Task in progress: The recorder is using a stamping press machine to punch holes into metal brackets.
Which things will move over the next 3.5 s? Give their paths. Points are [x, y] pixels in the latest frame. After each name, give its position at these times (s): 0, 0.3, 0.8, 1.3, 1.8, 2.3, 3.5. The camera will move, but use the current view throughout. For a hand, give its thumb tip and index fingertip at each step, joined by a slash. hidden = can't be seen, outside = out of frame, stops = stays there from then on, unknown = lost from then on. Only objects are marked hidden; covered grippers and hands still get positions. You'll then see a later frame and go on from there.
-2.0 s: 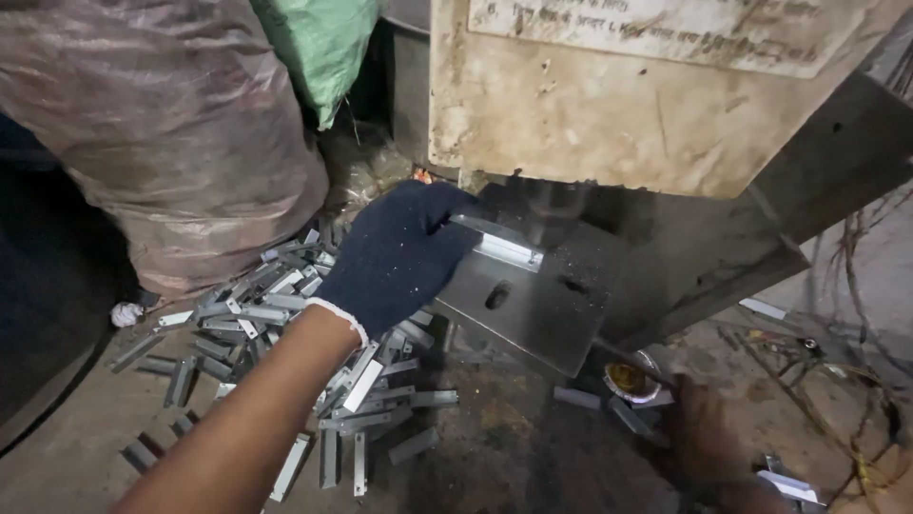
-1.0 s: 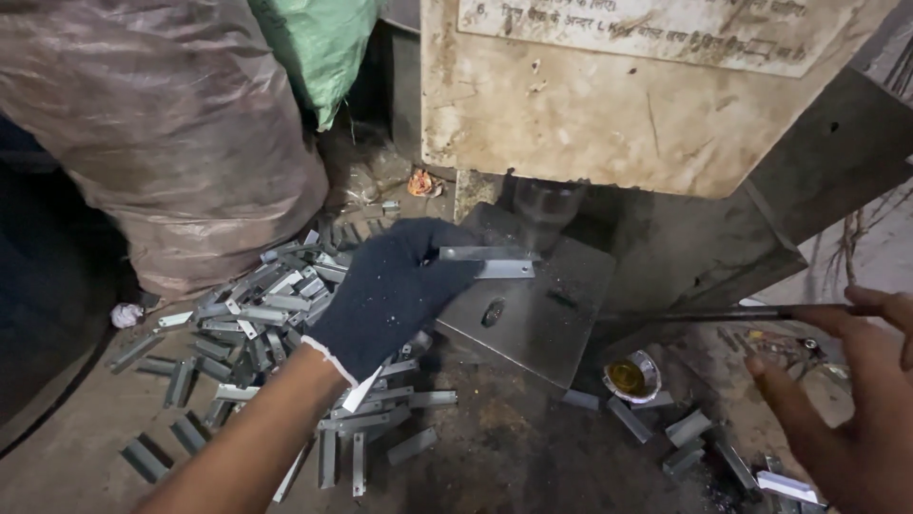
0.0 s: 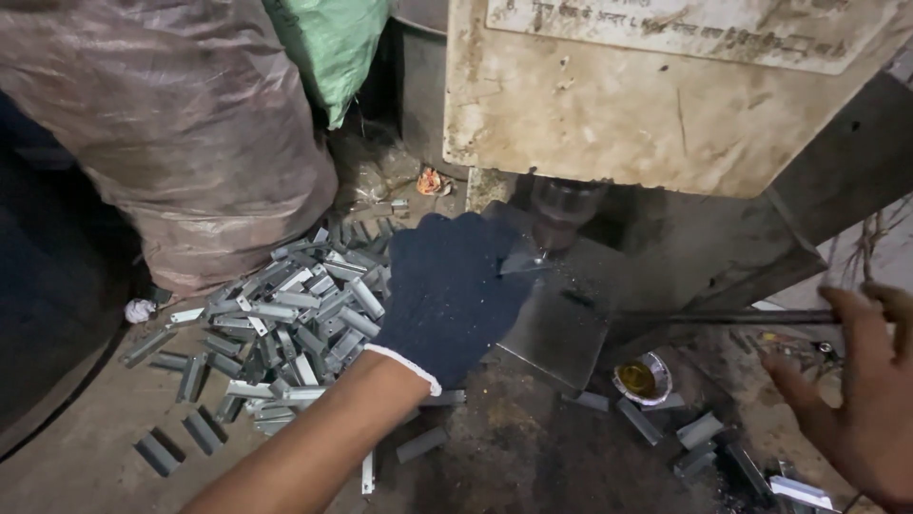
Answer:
long steel press lever: [742, 317] [700, 353] [691, 358] [652, 371] [756, 327] [751, 315] hidden
left hand: [536, 280]/[508, 253] [539, 271]/[518, 238] [506, 244]/[516, 211] [501, 239]/[503, 216] [492, 246]/[515, 232] [512, 303]/[508, 279] [510, 271]/[523, 235]
right hand: [773, 360]/[831, 305] [715, 421]/[779, 345] [681, 429]/[751, 353] [646, 446]/[686, 371] [832, 378]/[845, 350] [779, 371]/[828, 322] unknown

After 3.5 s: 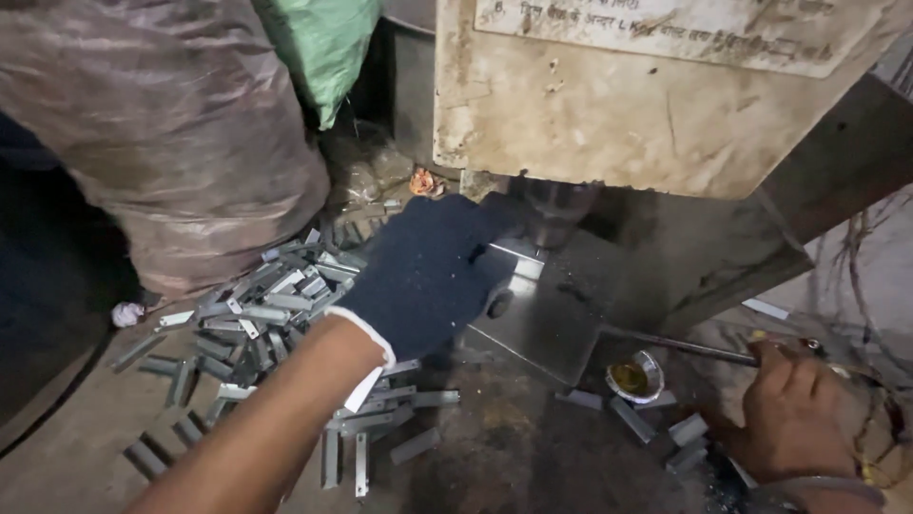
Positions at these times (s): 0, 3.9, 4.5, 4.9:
metal angle bracket: hidden hidden [516, 284] [492, 244]
left hand: [503, 271]/[515, 235] outside [523, 297]/[500, 284] [507, 274]/[488, 269]

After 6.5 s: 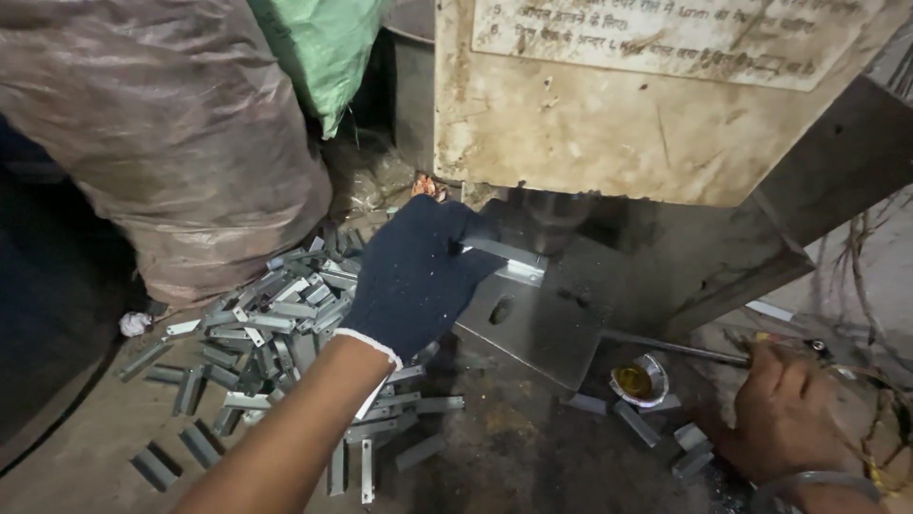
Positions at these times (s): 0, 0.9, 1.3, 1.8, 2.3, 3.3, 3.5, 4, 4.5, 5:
metal angle bracket: [505, 260] [509, 245] [508, 277] [514, 283] [496, 268] [512, 286] [516, 273] [504, 259] [505, 267] [505, 268]
long steel press lever: [690, 351] [645, 365] [746, 313] [750, 315] [750, 315] [739, 316] [721, 341] [679, 359] [652, 370] [664, 373]
left hand: [486, 257]/[475, 236] [494, 242]/[474, 222] [517, 282]/[494, 271] [511, 289]/[503, 286] [488, 285]/[482, 258] [505, 305]/[500, 271] [508, 290]/[503, 261] [488, 262]/[482, 236] [502, 285]/[481, 267] [497, 277]/[480, 261]
right hand: [694, 415]/[763, 347] [636, 436]/[673, 369] [783, 363]/[833, 306] [740, 401]/[770, 352] [737, 405]/[766, 369] [775, 360]/[829, 297] [765, 403]/[801, 338] unknown

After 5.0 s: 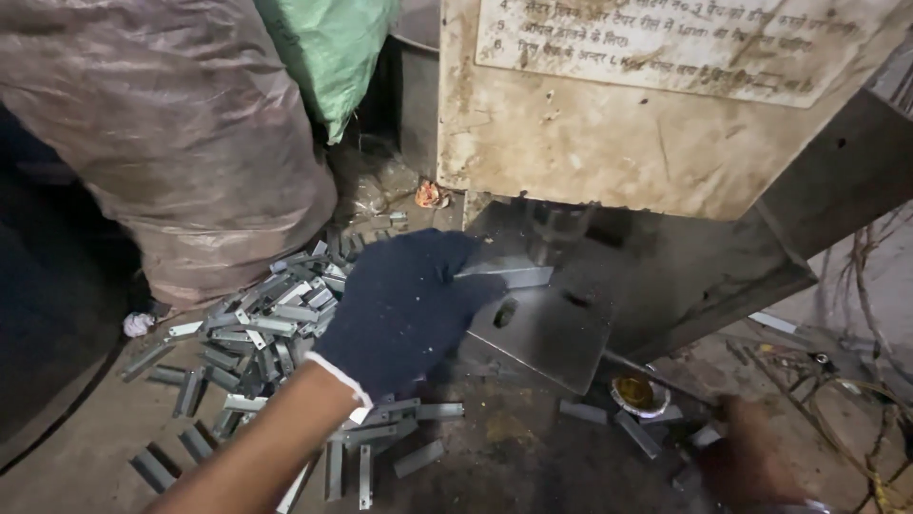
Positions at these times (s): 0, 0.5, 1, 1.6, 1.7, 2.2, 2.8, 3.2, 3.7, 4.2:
metal angle bracket: [506, 274] [496, 269] [493, 279] [527, 275] [515, 272] [518, 286] [508, 268] [516, 271] [515, 272] [502, 267]
long steel press lever: [663, 381] [746, 325] [748, 323] [749, 323] [748, 327] [741, 327] [699, 355] [670, 367] [646, 378] [723, 354]
left hand: [498, 283]/[482, 267] [490, 286]/[486, 239] [492, 295]/[470, 217] [528, 289]/[521, 219] [521, 294]/[518, 236] [505, 311]/[501, 275] [488, 280]/[487, 256] [492, 273]/[501, 245] [495, 286]/[483, 278] [486, 277]/[484, 240]
right hand: [686, 439]/[708, 408] [796, 378]/[856, 330] [779, 379]/[843, 344] [779, 381]/[845, 331] [785, 383]/[851, 326] [771, 384]/[838, 323] [763, 437]/[813, 373] unknown

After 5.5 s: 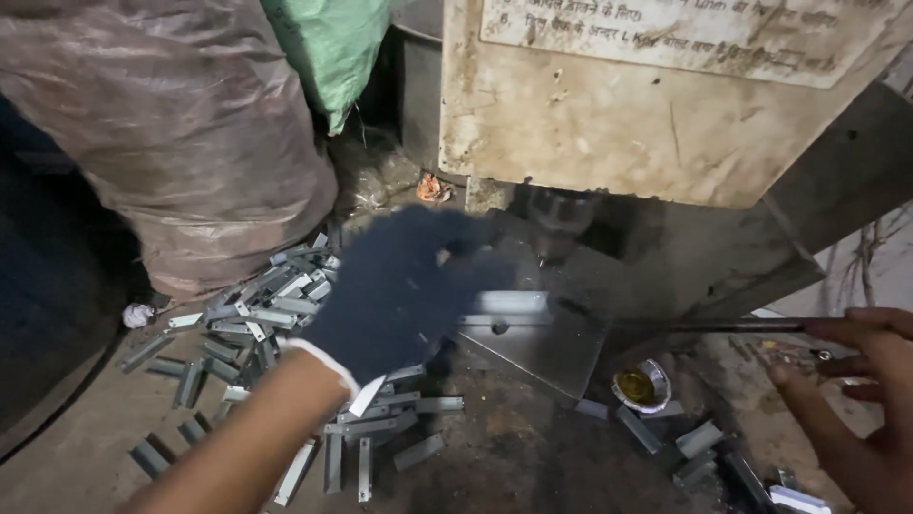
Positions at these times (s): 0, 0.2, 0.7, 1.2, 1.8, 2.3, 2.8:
metal angle bracket: [505, 307] [520, 302] [514, 278] [516, 273] [520, 260] [523, 257] [508, 265]
long steel press lever: [745, 326] [744, 325] [722, 354] [708, 360] [685, 362] [649, 373] [763, 328]
left hand: [506, 263]/[492, 246] [514, 304]/[500, 297] [507, 303]/[490, 281] [516, 283]/[505, 267] [504, 252]/[486, 239] [507, 249]/[508, 228] [502, 264]/[510, 243]
right hand: [780, 373]/[821, 321] [781, 369]/[830, 322] [754, 411]/[805, 356] [768, 395]/[823, 338] [727, 502]/[754, 471] [652, 447]/[675, 420] [796, 407]/[853, 364]

